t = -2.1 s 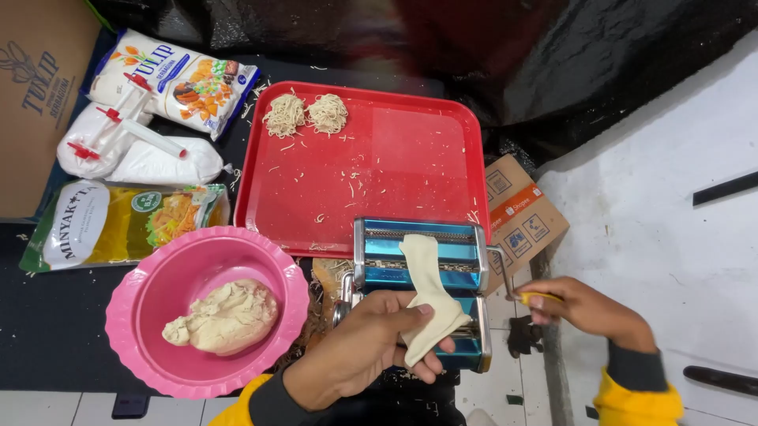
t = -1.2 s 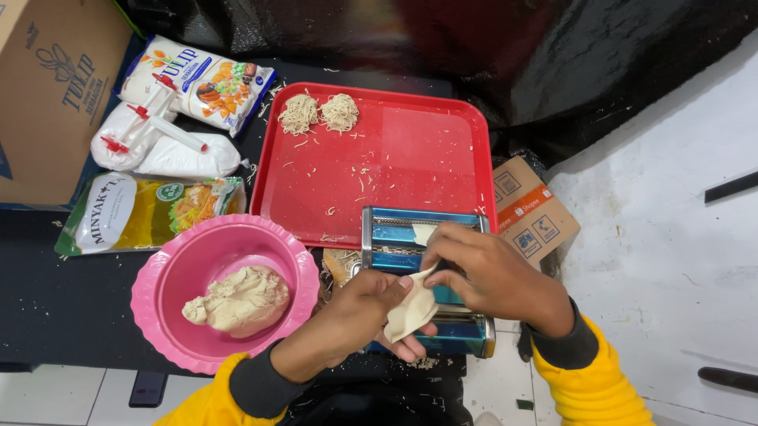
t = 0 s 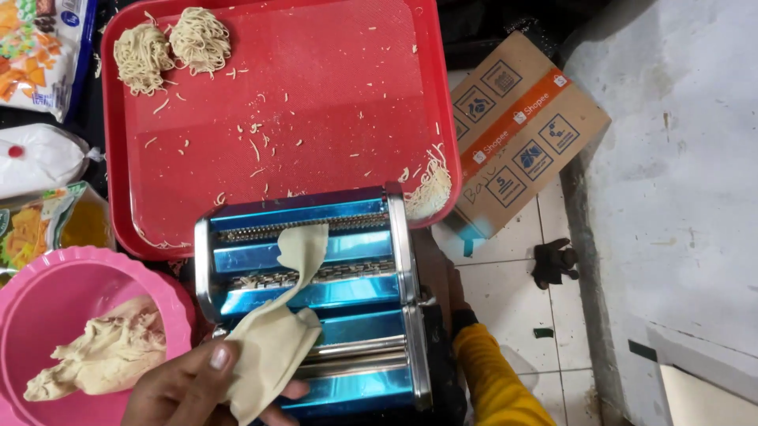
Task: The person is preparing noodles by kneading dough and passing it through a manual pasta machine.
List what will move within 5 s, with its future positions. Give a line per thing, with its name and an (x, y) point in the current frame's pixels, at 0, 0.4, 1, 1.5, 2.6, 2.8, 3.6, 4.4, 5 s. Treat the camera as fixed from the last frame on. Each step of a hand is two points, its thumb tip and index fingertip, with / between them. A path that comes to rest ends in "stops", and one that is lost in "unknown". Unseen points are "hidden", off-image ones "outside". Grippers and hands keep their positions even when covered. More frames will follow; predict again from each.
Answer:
flattened dough sheet: (278, 331) (282, 343) (296, 347) (288, 371) (283, 386) (284, 384) (287, 385) (288, 385) (300, 395)
metal crank with yellow grip: hidden hidden (442, 301) (489, 334) (469, 328) (449, 266) (519, 261) (433, 236) (540, 327)
left hand: (233, 345)/(286, 353) (240, 370)/(258, 365) (253, 367)/(308, 359) (247, 388)/(316, 367) (237, 402)/(313, 386) (240, 401)/(310, 385) (243, 400)/(315, 376) (245, 402)/(315, 376) (277, 425)/(340, 395)
right hand: (429, 271)/(432, 265) (425, 277)/(432, 271) (460, 312)/(450, 304) (504, 278)/(505, 313) (493, 265)/(476, 278) (454, 247)/(452, 227) (417, 244)/(426, 218) (412, 214)/(410, 209) (429, 253)/(406, 242)

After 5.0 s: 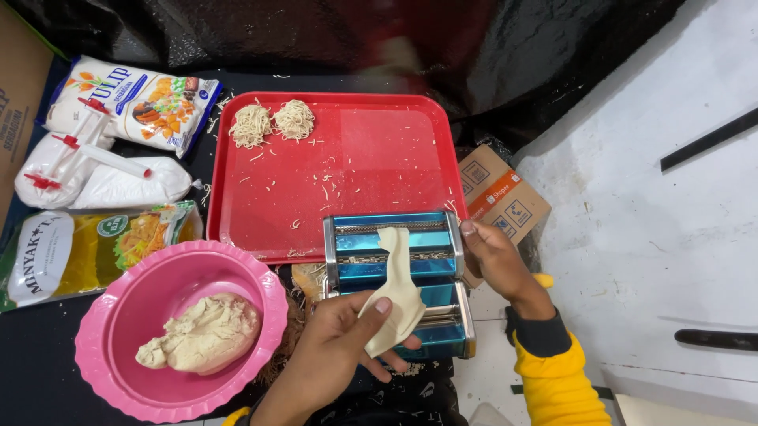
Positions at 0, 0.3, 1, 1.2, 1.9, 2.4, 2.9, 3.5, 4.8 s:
flattened dough sheet: (397, 293) (417, 297) (413, 296) (404, 293) (398, 263) (382, 237) (383, 233) (399, 211) (386, 212)
metal crank with yellow grip: (539, 280) (493, 267) (524, 289) (543, 248) (490, 262) (505, 283) (506, 284) (486, 270) (507, 273)
left hand: (391, 300)/(416, 304) (420, 322)/(441, 313) (404, 323)/(428, 325) (404, 316)/(413, 333) (391, 298)/(395, 285) (375, 227)/(381, 222) (380, 219)/(385, 220) (388, 212)/(396, 199) (497, 300)/(486, 280)
right hand: (466, 229)/(443, 232) (471, 268)/(480, 280) (532, 303)/(524, 285) (556, 263)/(557, 239) (499, 277)/(484, 254) (516, 281)/(510, 247) (470, 266)/(479, 239) (477, 228)/(474, 209) (498, 275)/(515, 294)

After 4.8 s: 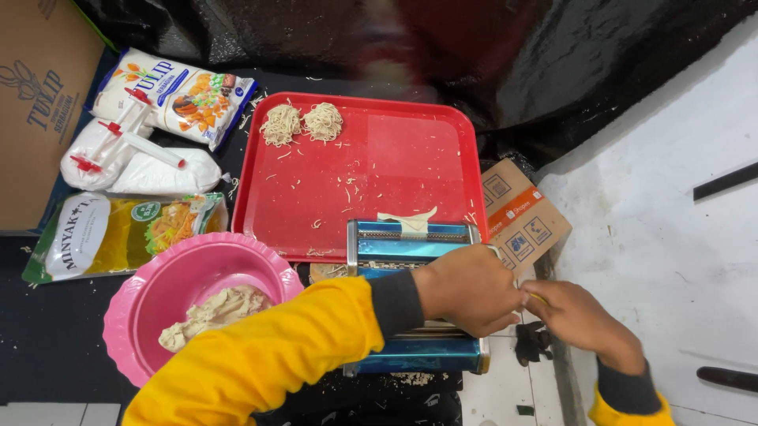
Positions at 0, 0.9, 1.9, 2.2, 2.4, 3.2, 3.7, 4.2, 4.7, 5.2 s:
flattened dough sheet: (410, 221) (411, 218) (407, 247) (407, 247) (407, 247) (407, 247) (407, 247) hidden hidden hidden
metal crank with yellow grip: (527, 292) (509, 203) (550, 195) (496, 237) (536, 291) (543, 193) (555, 310) (505, 209) (549, 310) (581, 257)
left hand: (517, 320)/(506, 298) (426, 194)/(412, 215) (513, 311)/(493, 296) (516, 310)/(483, 300) (520, 311)/(489, 303) (523, 317)/(494, 299) stops
right hand: (518, 294)/(534, 314) (507, 187)/(513, 201) (554, 194)/(561, 191) (497, 232)/(492, 247) (519, 291)/(531, 308) (539, 191)/(553, 195) (538, 314)/(570, 330) (506, 206)/(503, 209) (543, 316)/(563, 329) (589, 271)/(588, 262)

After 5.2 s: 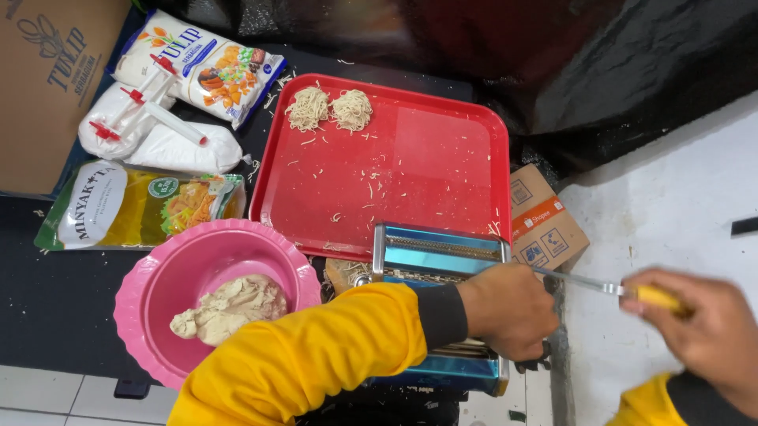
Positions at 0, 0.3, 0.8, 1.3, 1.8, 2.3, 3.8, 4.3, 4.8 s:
metal crank with yellow grip: (616, 289) (535, 255) (538, 223) (541, 237) (534, 259) (554, 309) (566, 339) (591, 228) (535, 278)
left hand: (549, 346)/(518, 325) (544, 335)/(516, 321) (543, 340)/(524, 323) (542, 338)/(523, 323) (540, 338)/(516, 324) (538, 345)/(517, 325) (546, 340)/(526, 321) (476, 230)/(481, 244) (449, 230)/(443, 246)
right hand: (623, 305)/(622, 295) (523, 267)/(526, 273) (542, 227)/(535, 231) (538, 243)/(532, 247) (557, 274)/(534, 279) (578, 323)/(554, 334) (574, 350)/(552, 352) (614, 237)/(603, 220) (537, 286)/(527, 276)

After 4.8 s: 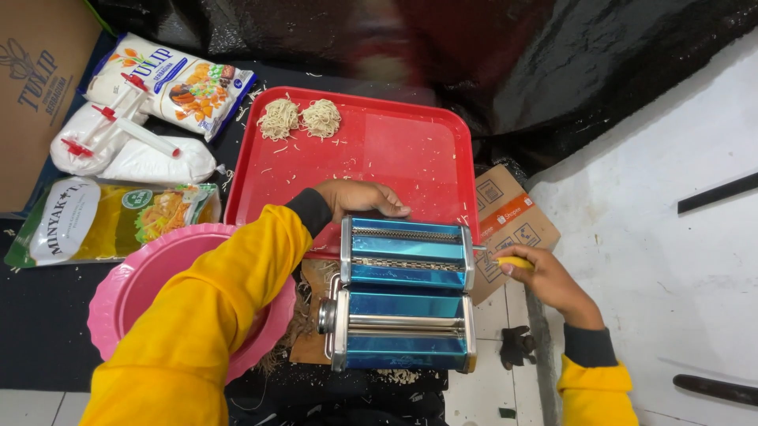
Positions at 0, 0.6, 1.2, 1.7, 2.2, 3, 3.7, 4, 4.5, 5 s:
left hand: (411, 215)/(407, 231) (415, 228)/(406, 239) (400, 221)/(401, 230) (392, 218)/(393, 228) (347, 235)/(371, 237) (373, 221)/(376, 228) (427, 217)/(440, 229) (404, 229)/(409, 240) (390, 252)/(407, 249) (354, 232)/(373, 237)

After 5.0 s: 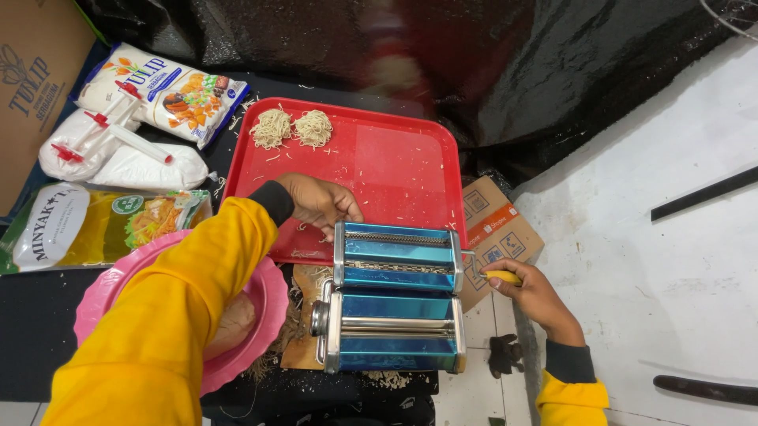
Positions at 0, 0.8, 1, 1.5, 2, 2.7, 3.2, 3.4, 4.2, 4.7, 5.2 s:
metal crank with yellow grip: (486, 273) (484, 266) (487, 269) (487, 269) (487, 269) (487, 269) (487, 269) (487, 269) (487, 269) (487, 269) (531, 306)
bundle of cut noodles: hidden hidden hidden hidden (387, 177) (366, 177) (352, 124) (348, 131) stops
left hand: (346, 236)/(364, 241) (358, 217)/(361, 215) (339, 259)/(363, 216) (376, 255)/(385, 239) (382, 190)/(389, 170) (309, 213)/(295, 184) (305, 208)/(297, 186) (305, 209)/(298, 188) (308, 215)/(333, 220) (358, 374)/(361, 351) (363, 365)/(362, 345)
right hand: (489, 279)/(480, 269) (464, 235)/(460, 232) (426, 223)/(418, 227) (392, 222)/(389, 236) (396, 160)/(391, 169) (359, 200)/(378, 166) (357, 142)/(349, 112) (352, 148)/(346, 116) (410, 284)/(417, 246) (501, 280)/(508, 257) (535, 317)/(531, 292)

